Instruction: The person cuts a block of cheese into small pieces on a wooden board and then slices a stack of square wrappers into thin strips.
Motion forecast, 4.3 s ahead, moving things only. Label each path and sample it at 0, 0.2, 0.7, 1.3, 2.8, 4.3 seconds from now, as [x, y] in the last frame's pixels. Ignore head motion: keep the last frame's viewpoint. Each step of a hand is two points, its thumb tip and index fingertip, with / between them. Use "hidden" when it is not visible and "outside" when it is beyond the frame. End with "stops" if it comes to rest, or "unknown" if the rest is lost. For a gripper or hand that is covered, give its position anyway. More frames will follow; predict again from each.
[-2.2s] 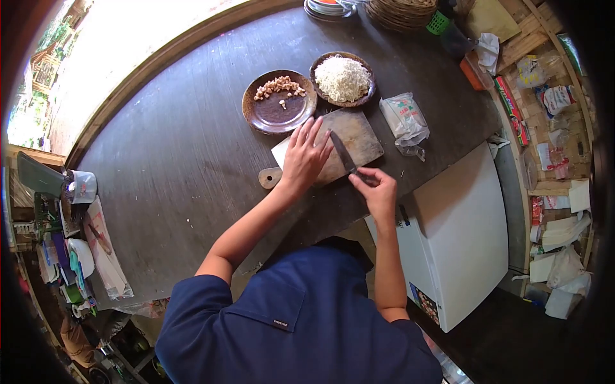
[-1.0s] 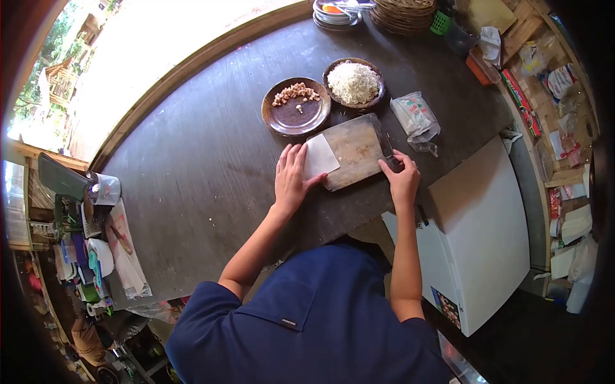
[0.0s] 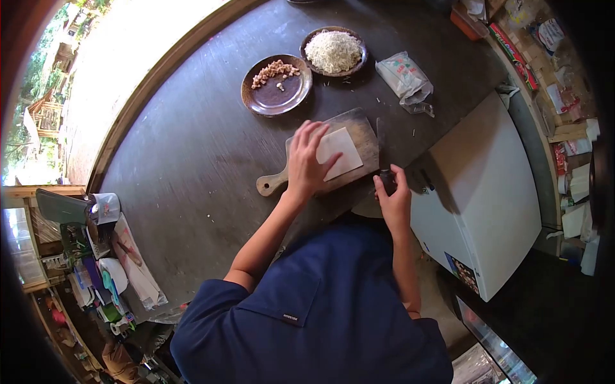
kitchen knife with black handle: [383, 159] [373, 162] [361, 148] [354, 146] [356, 154] [347, 148]
left hand: [334, 152]/[326, 123] [347, 172]/[341, 142] [349, 160]/[339, 129] [347, 157]/[339, 128] [342, 132]/[353, 114] [334, 146]/[335, 128]
right hand: [376, 177]/[387, 167] [371, 180]/[380, 161] [362, 171]/[360, 144] [357, 169]/[354, 142] [366, 183]/[358, 150] [349, 173]/[348, 146]

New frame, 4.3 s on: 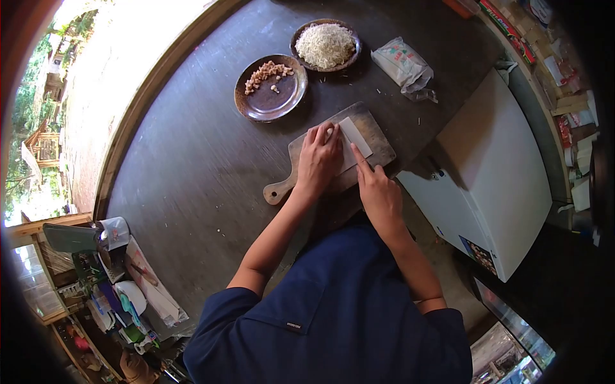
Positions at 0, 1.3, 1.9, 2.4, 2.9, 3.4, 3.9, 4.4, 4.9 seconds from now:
kitchen knife with black handle: [353, 146] [358, 156] [365, 169] [378, 178] [349, 152] [348, 152] [350, 153] [353, 162] [371, 190]
left hand: [338, 144]/[337, 126] [348, 153]/[346, 119] [345, 154]/[352, 130] [345, 161]/[337, 136] unknown
right hand: [357, 171]/[353, 144] [372, 185]/[360, 154] [373, 195]/[366, 166] [380, 204]/[380, 179] [354, 176]/[349, 149] [353, 176]/[348, 149] [355, 177]/[348, 149] [364, 188]/[355, 160] [376, 217]/[372, 191]

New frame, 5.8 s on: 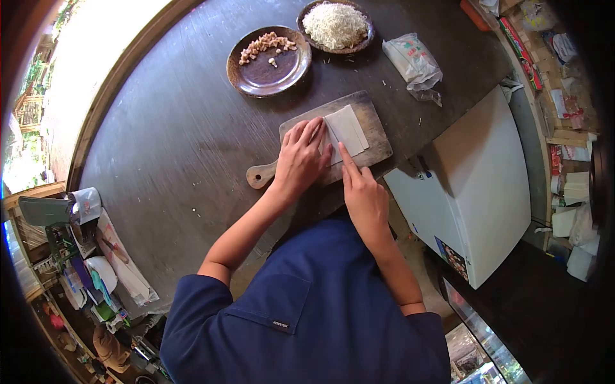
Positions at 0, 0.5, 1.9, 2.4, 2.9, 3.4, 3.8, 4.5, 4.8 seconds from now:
kitchen knife with black handle: [340, 144] [340, 144] [360, 174] [337, 147] [333, 149] [333, 151] [347, 178] [332, 151] [327, 149]
left hand: [328, 145]/[321, 122] [328, 148]/[325, 123] [319, 147]/[320, 122] [320, 149]/[319, 126] [321, 148]/[318, 127] [321, 141]/[330, 130] [319, 140]/[328, 132] [317, 154]/[313, 133] [316, 153]/[313, 132]
right hand: [343, 172]/[340, 144] [342, 173]/[340, 144] [363, 202]/[363, 177] [341, 175]/[338, 148] [336, 177]/[333, 150] [339, 179]/[334, 150] [351, 207]/[349, 180] [337, 180]/[334, 152] [330, 178]/[326, 148]

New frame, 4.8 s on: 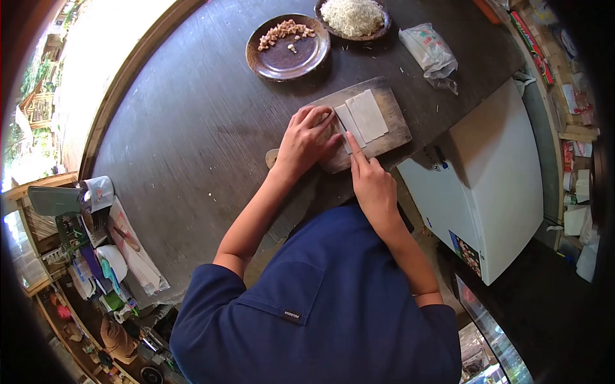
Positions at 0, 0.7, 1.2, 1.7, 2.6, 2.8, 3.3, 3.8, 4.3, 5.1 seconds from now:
kitchen knife with black handle: [347, 132] [352, 146] [354, 150] [360, 159] [401, 161] [401, 164] [393, 166] [395, 167] [397, 165] [388, 162]
stack of pale square wrappers: [359, 119] [360, 119] [360, 119] [361, 120] [362, 128] [361, 129] [357, 136] [354, 139] [349, 147] [350, 144]
left hand: [337, 137]/[333, 116] [333, 126]/[343, 114] [335, 134]/[345, 119] [335, 134]/[349, 124] [334, 132]/[386, 106] [332, 135]/[385, 108] [333, 135]/[373, 115] [335, 138]/[362, 122] [335, 146]/[351, 134] [337, 149]/[344, 134]
right hand: [350, 161]/[347, 132] [357, 173]/[354, 145] [356, 180]/[355, 150] [368, 189]/[363, 160] [398, 189]/[404, 165] [398, 192]/[404, 169] [391, 190]/[396, 166] [393, 189]/[399, 166] [394, 188]/[401, 165] [387, 186]/[393, 162]

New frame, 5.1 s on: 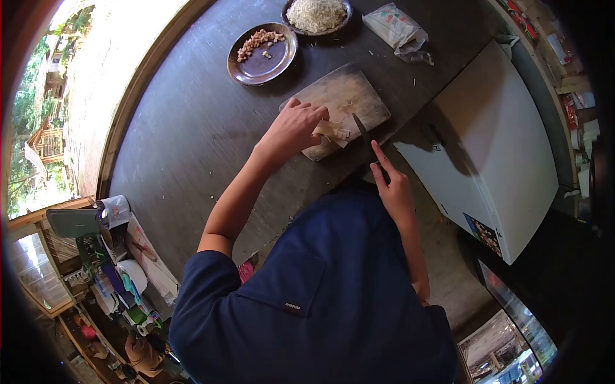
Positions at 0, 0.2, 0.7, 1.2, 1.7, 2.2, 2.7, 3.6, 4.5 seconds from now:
kitchen knife with black handle: [368, 141] [366, 140] [359, 139] [361, 114] [358, 110] [370, 108] [375, 143] [368, 142] [367, 142]
stack of pale square wrappers: [331, 132] [326, 113] [321, 100] [320, 94] stops
narrow pale wrapper strip: hidden hidden hidden hidden hidden [319, 114] [345, 126] stops
left hand: [317, 138]/[322, 122] [316, 120]/[320, 104] [312, 102]/[316, 96] [313, 94]/[316, 85] [310, 95]/[315, 87] [332, 116]/[334, 111] [348, 138]/[355, 125] [350, 141]/[356, 124] [351, 146]/[353, 123]
right hand: [371, 166]/[373, 141] [370, 165]/[372, 140] [363, 160]/[363, 135] [368, 135]/[363, 112] [369, 130]/[360, 107] [376, 129]/[372, 106] [382, 168]/[376, 143] [372, 169]/[368, 142] [372, 169]/[368, 142]

